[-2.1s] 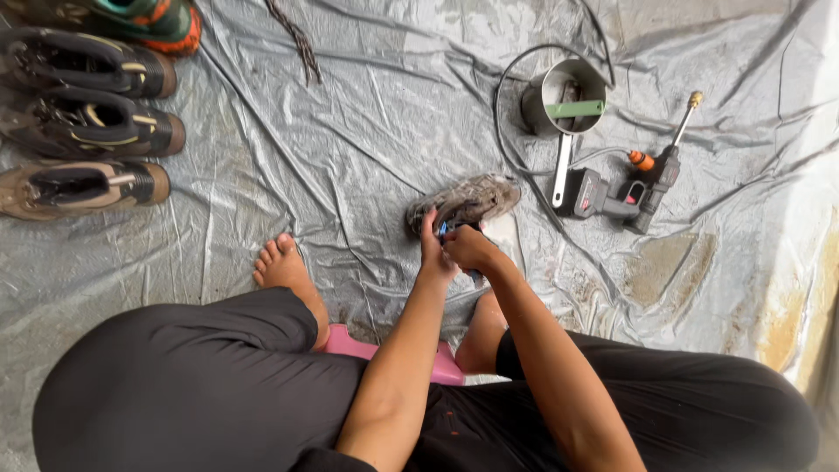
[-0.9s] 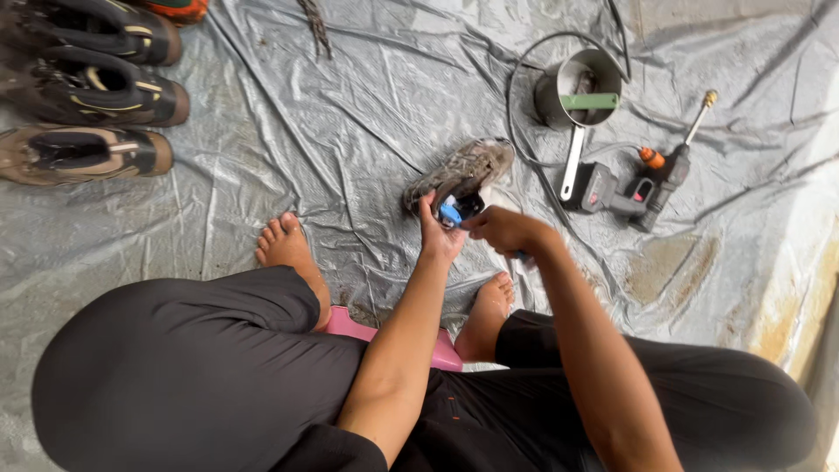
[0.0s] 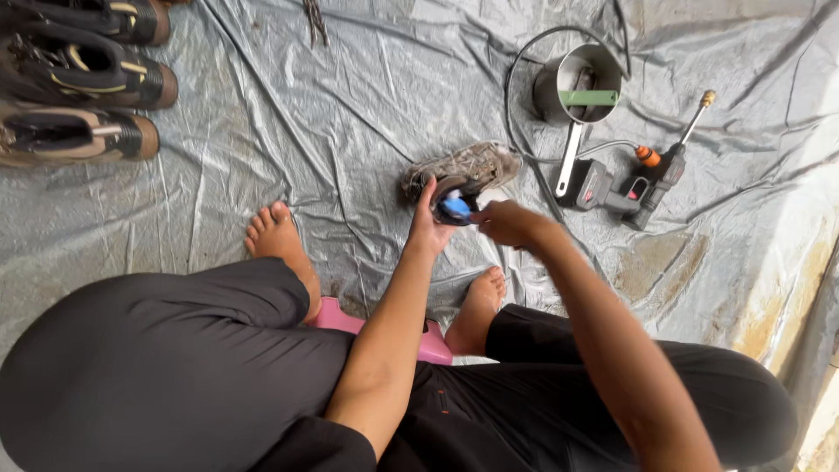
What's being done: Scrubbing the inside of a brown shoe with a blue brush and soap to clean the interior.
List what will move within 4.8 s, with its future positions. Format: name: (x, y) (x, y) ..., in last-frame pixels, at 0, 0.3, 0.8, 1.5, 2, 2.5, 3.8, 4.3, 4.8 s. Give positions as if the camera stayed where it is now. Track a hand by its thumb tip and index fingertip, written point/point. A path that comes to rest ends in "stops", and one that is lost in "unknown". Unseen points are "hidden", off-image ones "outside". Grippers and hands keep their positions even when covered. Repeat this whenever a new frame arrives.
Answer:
soapy brown shoe: (459, 178) (463, 182) (464, 176) (480, 164) (471, 168) (425, 160) (421, 155) stops
blue scrub brush: (465, 212) (473, 217) (564, 156) (573, 92) (596, 86) (456, 191) (430, 149) stops
left hand: (438, 181)/(457, 185) (438, 180)/(458, 187) (430, 186)/(462, 196) (457, 195)/(468, 186) (469, 180)/(467, 174) (424, 131)/(417, 131) (416, 134)/(419, 141) stops
right hand: (487, 241)/(481, 238) (491, 239)/(486, 241) (583, 172)/(572, 169) (568, 105)/(576, 109) (601, 121)/(595, 111) (470, 236)/(462, 220) (433, 195)/(434, 176) (440, 187)/(436, 173) (433, 186)/(430, 176)

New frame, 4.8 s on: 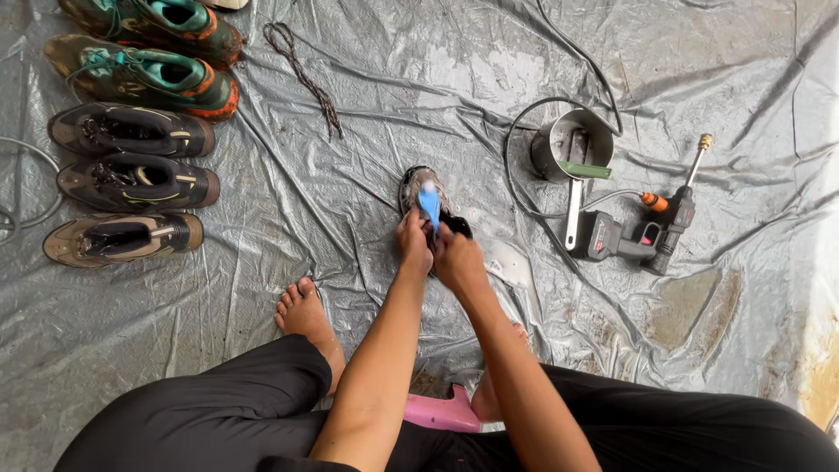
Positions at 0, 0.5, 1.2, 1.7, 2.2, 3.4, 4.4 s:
soapy brown shoe: (427, 214) (432, 217) (431, 216) (433, 219) (435, 218) (444, 223) (448, 222)
blue scrub brush: (431, 210) (448, 219) (445, 218) (442, 218) (443, 219) (446, 217) (473, 195)
left hand: (418, 201)/(424, 205) (427, 191)/(427, 198) (433, 191)/(429, 198) (430, 196)/(429, 204) (431, 194)/(434, 200) (463, 210)/(459, 213) (464, 207)/(460, 212)
right hand: (440, 245)/(437, 236) (456, 260)/(455, 244) (447, 252)/(447, 236) (439, 256)/(438, 241) (444, 252)/(443, 237) (471, 251)/(462, 238) (494, 222)/(488, 213)

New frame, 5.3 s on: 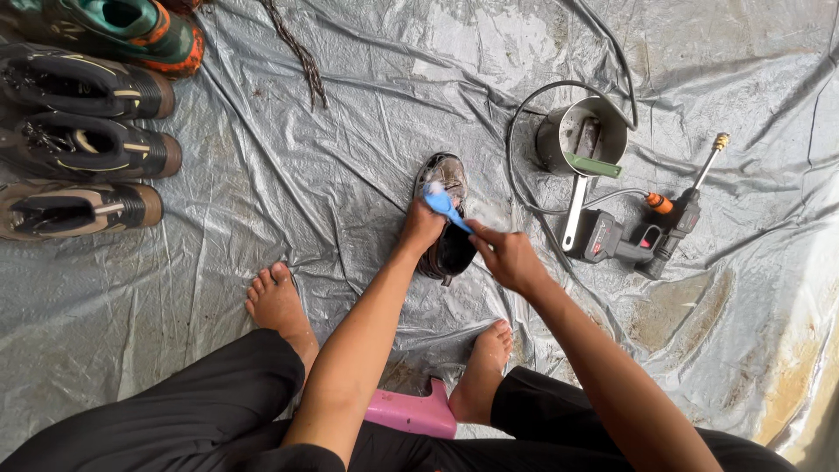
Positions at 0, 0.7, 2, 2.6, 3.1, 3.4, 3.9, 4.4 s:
soapy brown shoe: (442, 218) (446, 214) (436, 208) (432, 199) (436, 190) (439, 196) (444, 197) (439, 244)
blue scrub brush: (450, 212) (508, 170) (578, 145) (447, 226) (445, 204) (440, 225) (458, 216) (484, 246)
left hand: (455, 198)/(451, 217) (461, 199)/(451, 195) (419, 225)/(419, 220) (435, 221)/(416, 206) (433, 164)/(433, 144) (428, 171)/(427, 145) (431, 176)/(435, 144) (405, 289)/(388, 232)
right hand: (474, 248)/(468, 232) (509, 208)/(506, 195) (583, 173)/(579, 169) (453, 253)/(464, 254) (445, 211)/(447, 218) (443, 237)/(444, 254) (461, 226)/(465, 230) (522, 228)/(536, 233)

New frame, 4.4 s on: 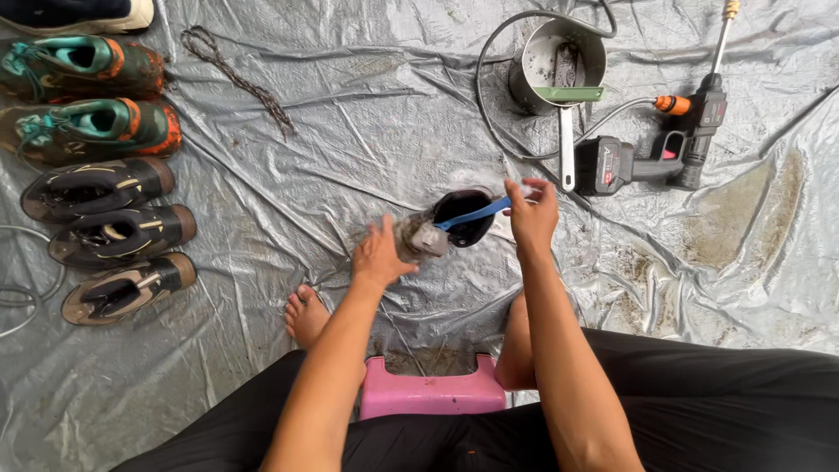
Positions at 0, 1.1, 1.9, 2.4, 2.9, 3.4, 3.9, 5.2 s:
soapy brown shoe: (439, 226) (441, 231) (439, 228) (443, 220) (443, 212) (445, 210) (443, 210) (449, 204)
blue scrub brush: (477, 214) (452, 213) (454, 204) (466, 188) (464, 198) (459, 206) (461, 174) (466, 182)
left hand: (419, 278)/(387, 229) (451, 280)/(413, 244) (450, 282)/(409, 243) (451, 279)/(405, 245) (452, 276)/(407, 246) (453, 269)/(411, 241) stops
right hand: (508, 184)/(527, 184) (447, 201)/(459, 191) (444, 199)/(457, 204) (480, 149)/(492, 154) (459, 166)/(477, 172) (464, 176)/(469, 189) (489, 124)/(487, 141) (477, 144)/(484, 153)

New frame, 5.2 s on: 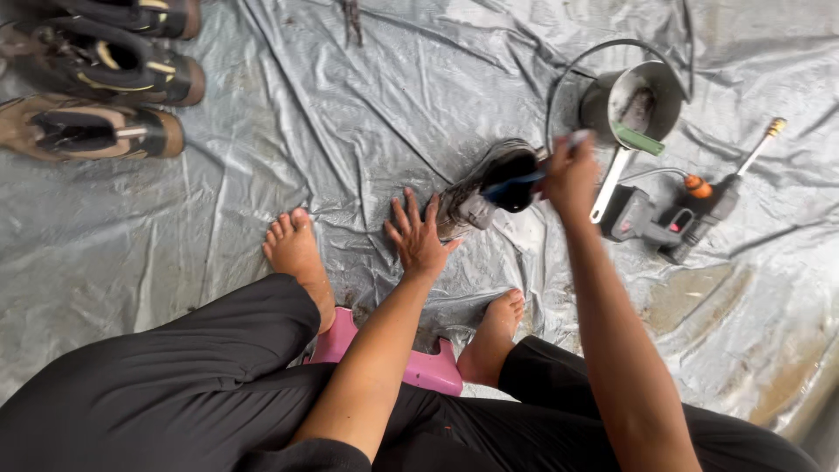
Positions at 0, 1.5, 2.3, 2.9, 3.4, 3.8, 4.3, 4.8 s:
soapy brown shoe: (485, 189) (505, 188) stops
blue scrub brush: (527, 177) (508, 192) (501, 192) (507, 189) (499, 198) (515, 181) (503, 194) (509, 181)
left hand: (461, 249)/(436, 203) (494, 262)/(490, 220) (485, 252)/(495, 209) (485, 245)/(487, 223) (492, 244)/(489, 225) (481, 253)/(481, 225) (477, 258)/(484, 229) (486, 249)/(487, 222)
right hand: (558, 145)/(556, 157) (502, 210)/(504, 203) (498, 217)/(497, 212) (500, 207)/(502, 202) (492, 226)/(490, 226) (506, 206)/(511, 197) (494, 218)/(492, 218) (502, 196)/(499, 193)

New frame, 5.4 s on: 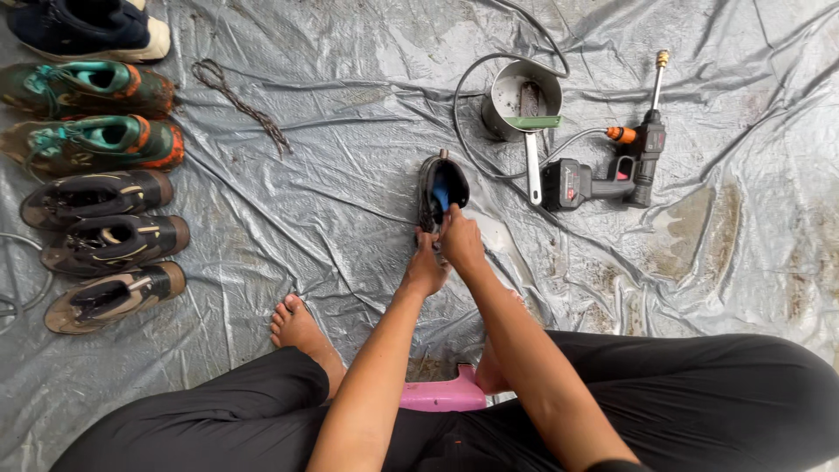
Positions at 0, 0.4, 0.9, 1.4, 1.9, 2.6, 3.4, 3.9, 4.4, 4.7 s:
soapy brown shoe: (440, 201) (439, 199) (438, 201) (441, 197) (441, 196) (437, 207) (421, 214) (421, 217) (428, 226) (424, 223)
blue scrub brush: (443, 202) (441, 192) (444, 211) (443, 192) (444, 213) (439, 221) (445, 218) (430, 223) (426, 240) (426, 229)
left hand: (449, 268)/(440, 243) (455, 264)/(440, 229) (443, 269)/(439, 241) (453, 265)/(438, 232) (448, 270)/(441, 240) (418, 232)/(419, 237) (403, 226)/(387, 234) (413, 270)/(385, 219) (431, 281)/(389, 231) (418, 267)/(380, 233)
right hand: (446, 221)/(447, 219) (441, 211)/(442, 212) (447, 235)/(450, 234) (441, 203)/(445, 202) (445, 240)/(445, 239) (439, 253)/(436, 247) (464, 227)/(474, 231) (445, 221)/(472, 216) (436, 229)/(471, 219) (447, 227)/(478, 216)

